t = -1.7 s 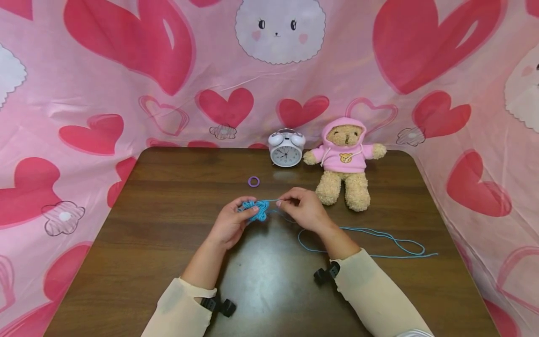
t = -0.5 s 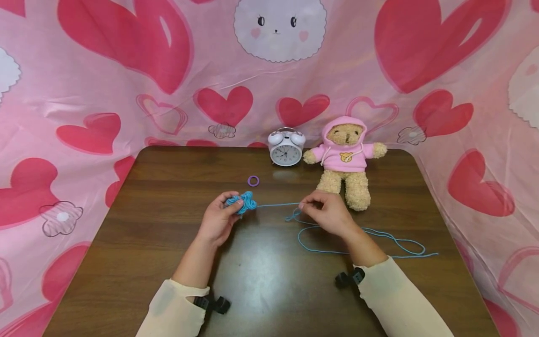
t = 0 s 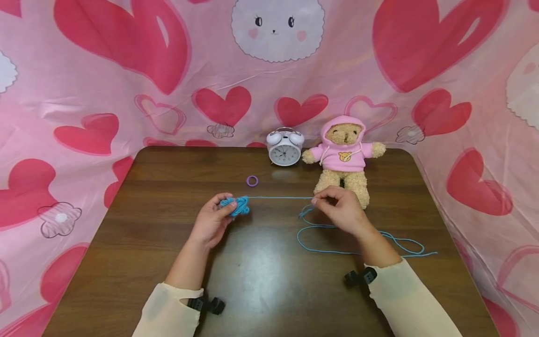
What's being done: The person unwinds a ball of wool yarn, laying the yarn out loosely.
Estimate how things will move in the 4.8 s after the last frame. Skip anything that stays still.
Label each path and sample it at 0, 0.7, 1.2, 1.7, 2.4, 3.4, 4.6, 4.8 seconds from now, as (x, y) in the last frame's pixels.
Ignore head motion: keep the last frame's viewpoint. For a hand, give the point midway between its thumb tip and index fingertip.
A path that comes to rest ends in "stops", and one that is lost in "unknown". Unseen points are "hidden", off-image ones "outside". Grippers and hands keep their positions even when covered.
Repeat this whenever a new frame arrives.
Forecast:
blue wool yarn: (237, 206) (224, 203) (218, 203) (210, 202) (193, 204) (176, 205) (166, 205) (167, 204)
left hand: (234, 202) (220, 200) (213, 198) (204, 198) (185, 199) (166, 201) (158, 201) (159, 201)
right hand: (315, 202) (335, 200) (355, 199) (373, 202) (401, 206) (437, 222) (435, 234) (432, 236)

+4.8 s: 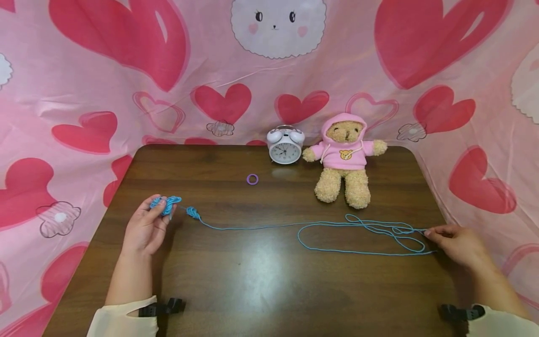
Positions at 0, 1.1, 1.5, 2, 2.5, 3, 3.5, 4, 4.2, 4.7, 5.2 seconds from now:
blue wool yarn: (167, 204) (187, 211) (190, 214) (192, 212) (197, 212) (204, 216) (211, 209) (221, 204) (230, 203) (242, 203) (239, 202)
left hand: (159, 200) (182, 202) (185, 206) (186, 202) (194, 205) (202, 210) (206, 202) (215, 197) (223, 196) (236, 196) (233, 196)
right hand: (434, 234) (419, 223) (415, 223) (383, 218) (357, 215) (353, 218) (325, 222) (284, 227) (271, 227) (248, 226) (247, 228)

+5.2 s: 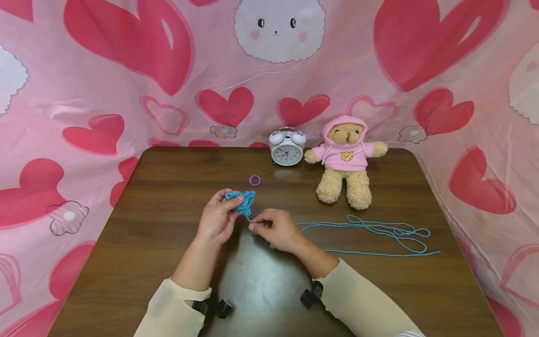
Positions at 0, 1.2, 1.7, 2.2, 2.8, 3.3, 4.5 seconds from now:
blue wool yarn: (242, 201) (220, 203) (214, 205) (201, 200) (185, 200) (173, 198) (161, 196)
left hand: (235, 195) (212, 198) (205, 198) (192, 197) (176, 195) (164, 194) (151, 193)
right hand: (250, 227) (302, 216) (324, 214) (345, 214) (376, 213) (417, 212) (433, 231)

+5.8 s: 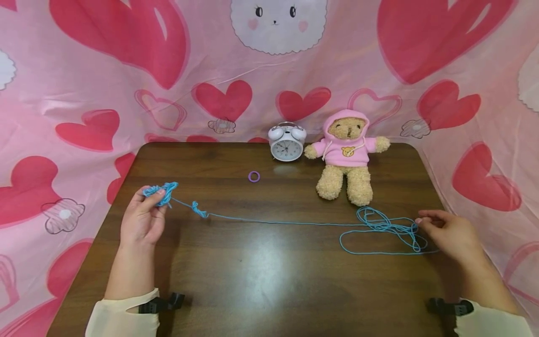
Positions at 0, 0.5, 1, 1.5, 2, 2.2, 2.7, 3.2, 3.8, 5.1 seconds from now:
right hand: (422, 218) (383, 209) (333, 210) (285, 217) (252, 220) (241, 219) (231, 221) (238, 220) (265, 215) (332, 208)

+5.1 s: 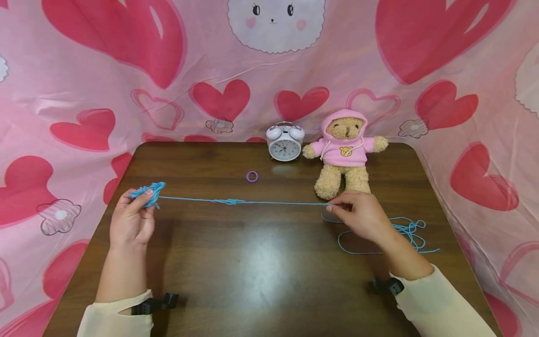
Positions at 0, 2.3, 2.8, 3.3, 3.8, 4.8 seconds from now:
blue wool yarn: (149, 195) (120, 201) (137, 203) (160, 202) (170, 200) (188, 199)
right hand: (330, 209) (447, 222) (441, 227) (440, 229) (414, 216) (334, 209)

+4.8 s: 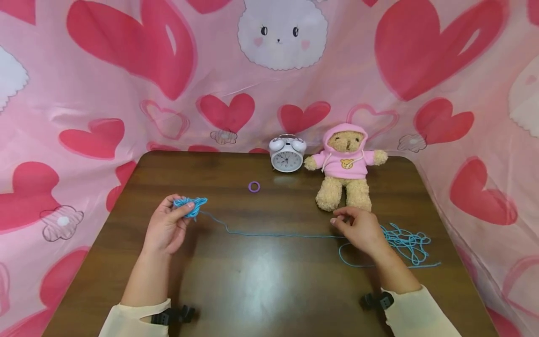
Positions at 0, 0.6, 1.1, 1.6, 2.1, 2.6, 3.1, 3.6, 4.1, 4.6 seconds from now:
blue wool yarn: (192, 206) (202, 205) (213, 203) (217, 203) (209, 202) (205, 204) (204, 206) (203, 207) (198, 207) (195, 209)
left hand: (183, 203) (195, 201) (207, 199) (211, 198) (202, 197) (197, 200) (197, 202) (196, 203) (190, 203) (186, 204)
right hand: (335, 219) (299, 218) (266, 221) (245, 230) (252, 231) (278, 224) (302, 221) (327, 216) (355, 217) (379, 216)

